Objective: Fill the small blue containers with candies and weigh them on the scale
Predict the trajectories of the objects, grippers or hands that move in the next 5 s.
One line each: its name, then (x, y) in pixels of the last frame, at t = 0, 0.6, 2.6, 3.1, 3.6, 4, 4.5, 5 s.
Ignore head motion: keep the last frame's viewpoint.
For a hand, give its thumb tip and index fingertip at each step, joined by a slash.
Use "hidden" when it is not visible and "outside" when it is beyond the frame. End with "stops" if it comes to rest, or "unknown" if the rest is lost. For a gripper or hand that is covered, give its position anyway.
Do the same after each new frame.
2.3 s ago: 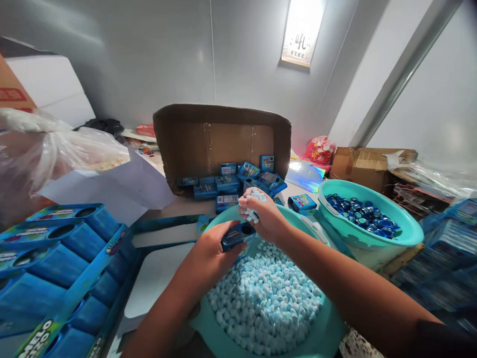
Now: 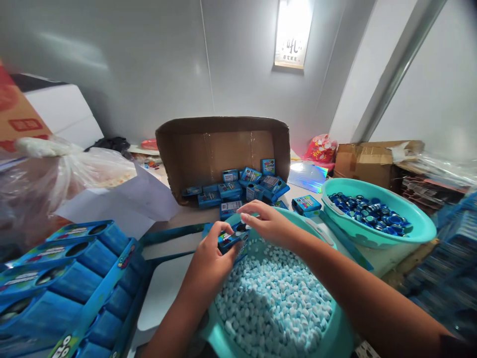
small blue candy container: (231, 241) (233, 242) hidden hidden (232, 235) (243, 243) (239, 244) (243, 246)
handful of blue and white candies: hidden hidden hidden hidden (266, 225) (263, 220) (250, 218) (254, 218)
right hand: (239, 214)/(235, 217) (240, 216)/(245, 224) unknown

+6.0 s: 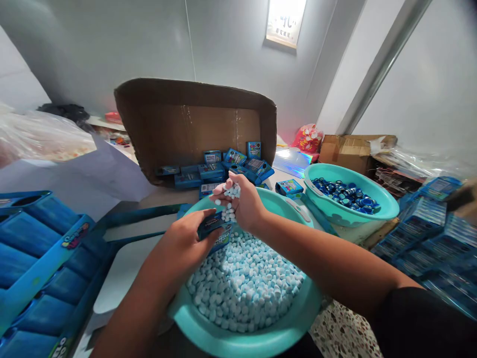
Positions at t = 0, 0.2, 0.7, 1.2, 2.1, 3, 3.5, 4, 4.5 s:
small blue candy container: (216, 228) (213, 227) (207, 225) (210, 224) (212, 227) (211, 228) (212, 229) (207, 232) (202, 233)
handful of blue and white candies: (230, 202) (228, 204) (226, 199) (232, 204) (226, 212) hidden hidden hidden hidden
left hand: (223, 227)/(220, 212) (220, 224)/(213, 208) (215, 221)/(208, 207) (216, 222)/(208, 206) (217, 224)/(211, 207) (218, 223)/(208, 206) (221, 229)/(219, 210) (217, 235)/(222, 224) (213, 235)/(217, 232)
right hand: (228, 173)/(230, 187) (226, 171)/(226, 187) (209, 210)/(212, 204) (228, 217)/(224, 216) (228, 222)/(220, 218) (216, 229)/(210, 217) (221, 235)/(212, 227) (218, 234)/(213, 231) (206, 237)/(211, 234)

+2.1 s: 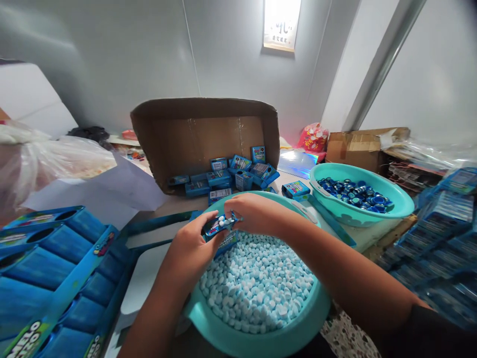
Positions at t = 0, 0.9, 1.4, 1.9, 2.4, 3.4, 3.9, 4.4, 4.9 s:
small blue candy container: (221, 232) (221, 233) (222, 234) (217, 236) (213, 238) (211, 221) (212, 223) (212, 224) (127, 226)
left hand: (226, 228)/(220, 213) (226, 228)/(217, 212) (230, 234)/(227, 215) (226, 239)/(231, 228) (223, 240)/(226, 237) (216, 224)/(201, 201) (217, 225)/(211, 215) (218, 224)/(182, 191) (136, 230)/(98, 207)
right hand: (236, 226)/(228, 223) (225, 234)/(220, 223) (230, 239)/(221, 232) (227, 239)/(222, 236) (216, 242)/(221, 239) (240, 236)/(239, 228) (221, 221)/(211, 208) (232, 218)/(218, 218) (232, 244)/(220, 233)

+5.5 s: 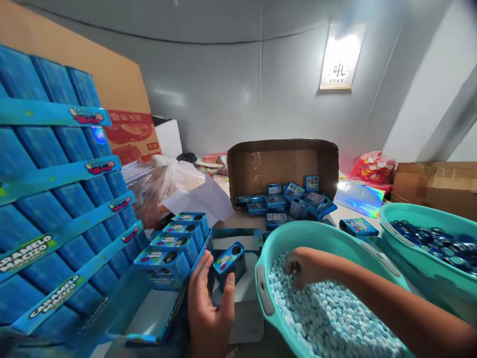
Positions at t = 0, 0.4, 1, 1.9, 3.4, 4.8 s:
small blue candy container: (230, 264) (230, 264) (230, 264) (270, 241) (228, 269) (229, 271)
left hand: (231, 276)/(214, 257) (214, 274)/(212, 256) unknown
right hand: (296, 289)/(286, 277) (298, 276)/(293, 277) (295, 270)/(290, 273) (286, 226)/(280, 237) (286, 298)/(283, 281) (290, 295)/(286, 286)

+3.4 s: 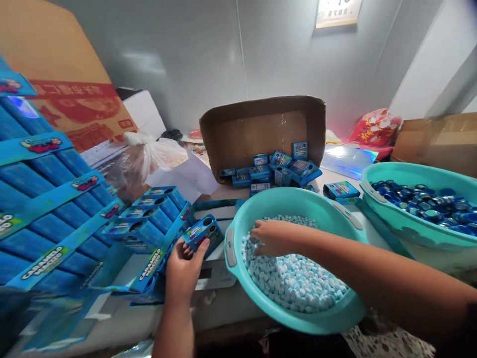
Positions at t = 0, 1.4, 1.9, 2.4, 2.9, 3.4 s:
left hand: (209, 238)/(198, 236) (187, 245)/(180, 233) unknown
right hand: (255, 256)/(256, 242) (260, 253)/(259, 247) (265, 249)/(261, 249) unknown

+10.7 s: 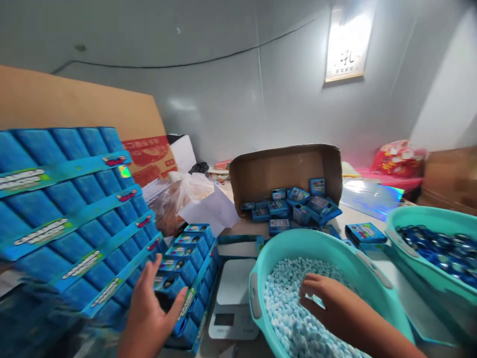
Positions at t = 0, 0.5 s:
right hand: (305, 300)/(303, 311) (297, 207)/(297, 206)

